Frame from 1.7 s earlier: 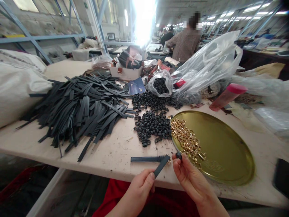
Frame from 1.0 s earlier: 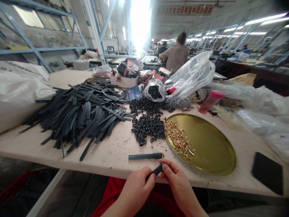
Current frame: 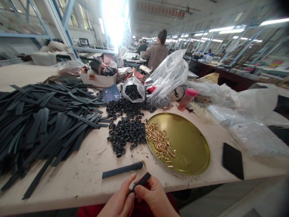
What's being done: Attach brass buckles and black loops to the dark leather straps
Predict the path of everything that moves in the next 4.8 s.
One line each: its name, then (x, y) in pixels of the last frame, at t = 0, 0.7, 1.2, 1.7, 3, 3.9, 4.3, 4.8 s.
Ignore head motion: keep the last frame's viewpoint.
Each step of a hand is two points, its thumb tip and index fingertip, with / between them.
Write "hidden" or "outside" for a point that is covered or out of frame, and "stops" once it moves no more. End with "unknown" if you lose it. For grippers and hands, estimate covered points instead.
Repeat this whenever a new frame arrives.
dark leather strap: (135, 189) (128, 179) (115, 195) (121, 201) (123, 214) (118, 174) (118, 198) outside
black loop: (135, 187) (128, 178) (115, 195) hidden hidden hidden hidden hidden
brass buckle: hidden (156, 148) (124, 194) (132, 184) (122, 210) (124, 198) (124, 193) (127, 212)
black loop: hidden hidden hidden hidden hidden (126, 162) (129, 188) outside
left hand: (135, 195)/(137, 179) (133, 183)/(135, 186) (124, 195)/(124, 201) (121, 201)/(124, 208) (129, 216)/outside (124, 170)/(126, 178) (125, 196)/(130, 184) (124, 216)/(121, 212)
right hand: (136, 188)/(137, 189) (156, 149)/(156, 153) (125, 206)/(127, 208) (135, 181)/(136, 175) outside (126, 162)/(129, 164) (129, 184)/(130, 183) outside

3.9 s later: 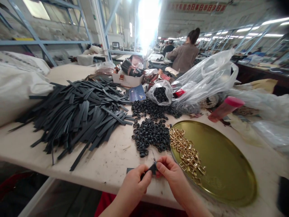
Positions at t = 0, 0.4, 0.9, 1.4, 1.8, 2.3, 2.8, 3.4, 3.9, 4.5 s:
dark leather strap: (146, 173) (148, 193) (145, 212) (145, 208) (145, 204) (147, 209) outside outside (148, 195) (145, 173)
brass buckle: (154, 197) (154, 192) (157, 211) (163, 194) (164, 196) hidden hidden hidden hidden hidden
black loop: (155, 164) (160, 190) outside (155, 206) (157, 200) (161, 203) outside outside hidden hidden
left hand: (152, 171)/(152, 179) (156, 198)/(160, 187) outside/(150, 212) outside/(157, 213) (158, 216)/(157, 204) outside/(159, 207) outside outside outside (128, 140)/(129, 140)
right hand: (156, 163)/(157, 166) (163, 188)/(160, 187) outside (156, 195)/(162, 199) (153, 201)/(158, 198) (158, 208)/(157, 209) outside outside (163, 211)/(158, 215) (154, 166)/(152, 161)

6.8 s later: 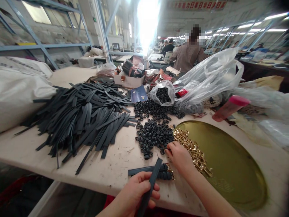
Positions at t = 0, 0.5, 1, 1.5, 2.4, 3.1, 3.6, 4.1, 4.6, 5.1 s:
dark leather strap: (150, 186) (159, 190) (158, 215) outside (160, 177) (169, 192) (161, 207) (162, 203) (160, 194) (161, 202)
black loop: (166, 149) (173, 173) (167, 203) (175, 198) (160, 176) (170, 191) hidden hidden hidden hidden
brass buckle: hidden hidden hidden hidden (192, 163) (187, 200) (178, 188) (166, 196) (163, 193) (163, 197)
left hand: (156, 185)/(157, 178) (161, 188)/(160, 196) (161, 213)/outside outside (164, 179)/(161, 189) (178, 198)/(175, 201) (162, 212)/outside (167, 206)/(166, 209) (168, 196)/(162, 201) (168, 205)/(161, 213)
right hand: (168, 149)/(168, 152) (177, 171)/(171, 166) (171, 206)/(167, 196) (176, 197)/(174, 188) (193, 162)/(192, 163) (188, 204)/(184, 197) (182, 190)/(177, 192) (170, 200)/(167, 194) (166, 190)/(163, 194) (167, 200)/(171, 204)

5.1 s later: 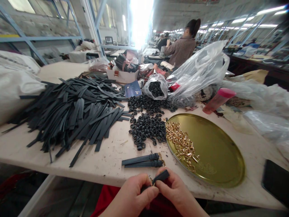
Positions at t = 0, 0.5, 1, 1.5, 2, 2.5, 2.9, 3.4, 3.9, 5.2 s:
dark leather strap: (149, 185) (139, 161) (143, 171) (147, 197) (141, 194) (141, 176) (142, 172) (150, 194) (152, 215) (137, 167)
brass buckle: (151, 181) hidden hidden hidden (148, 181) (158, 169) (160, 170) hidden hidden hidden
black loop: hidden (155, 142) (156, 159) (155, 179) (153, 187) (150, 176) (151, 172) (159, 193) (161, 206) hidden
left hand: (155, 187)/(149, 194) (144, 163)/(144, 166) (149, 165)/(150, 171) (154, 186)/(155, 188) (148, 184)/(146, 176) (152, 177)/(149, 177) (149, 179)/(150, 174) (151, 202)/(157, 194) outside (112, 121)/(111, 120)
right hand: (154, 183)/(158, 186) (156, 145)/(154, 146) (159, 151)/(158, 157) (154, 175)/(155, 176) (156, 177)/(151, 181) (151, 166)/(155, 174) (150, 173)/(153, 172) (157, 195)/(156, 200) (157, 206)/(156, 209) (158, 156)/(155, 150)

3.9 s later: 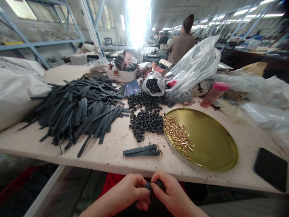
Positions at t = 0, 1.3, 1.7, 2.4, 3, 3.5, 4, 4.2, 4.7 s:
dark leather strap: (147, 188) (135, 154) stops
dark leather strap: hidden (113, 113) (129, 144) (138, 154) (144, 166) (149, 157) (148, 149) (149, 152) (147, 152)
black loop: hidden hidden (152, 129) (152, 138) (152, 160) (149, 156) (148, 149) (149, 152) (147, 150)
brass buckle: hidden hidden hidden hidden hidden hidden (171, 128) (171, 127) (156, 145)
left hand: (149, 195)/(151, 193) (113, 117)/(112, 116) (134, 139)/(137, 139) (140, 155)/(143, 157) (144, 167)/(146, 175) (149, 157)/(146, 145) (151, 152)/(153, 148) (153, 156)/(155, 152) (156, 150)/(153, 150)
right hand: (153, 185)/(152, 187) (154, 145)/(153, 141) (154, 131)/(153, 132) (152, 138)/(150, 136) (151, 158)/(152, 155) (149, 156)/(150, 157) (173, 128)/(172, 130) (172, 128)/(173, 131) (159, 142)/(161, 146)

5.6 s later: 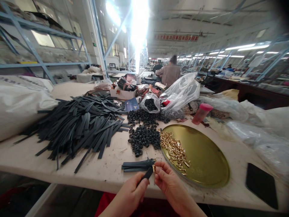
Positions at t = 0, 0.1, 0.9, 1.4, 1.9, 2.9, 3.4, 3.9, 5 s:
dark leather strap: (144, 180) (145, 179) (149, 177) (149, 195) (143, 166) (147, 168) (141, 187) (141, 190) (148, 196)
brass buckle: (154, 168) (152, 170) (150, 175) (151, 192) hidden hidden (148, 182) (151, 186) (161, 194)
black loop: hidden hidden hidden hidden hidden (152, 163) (153, 186) (150, 192) (154, 193)
left hand: (149, 178)/(150, 185) (150, 179)/(151, 187) (151, 177)/(151, 183) (155, 197)/(148, 203) (150, 167)/(149, 172) (153, 167)/(154, 172) (152, 184)/(145, 184) (148, 190)/(146, 190) (151, 203)/(154, 195)
right hand: (156, 168)/(156, 166) (155, 169)/(154, 167) (153, 170)/(151, 176) (153, 188)/(155, 193) (165, 144)/(163, 148) (153, 161)/(151, 163) (157, 175)/(152, 182) (151, 189)/(153, 191) (153, 192)/(152, 198)

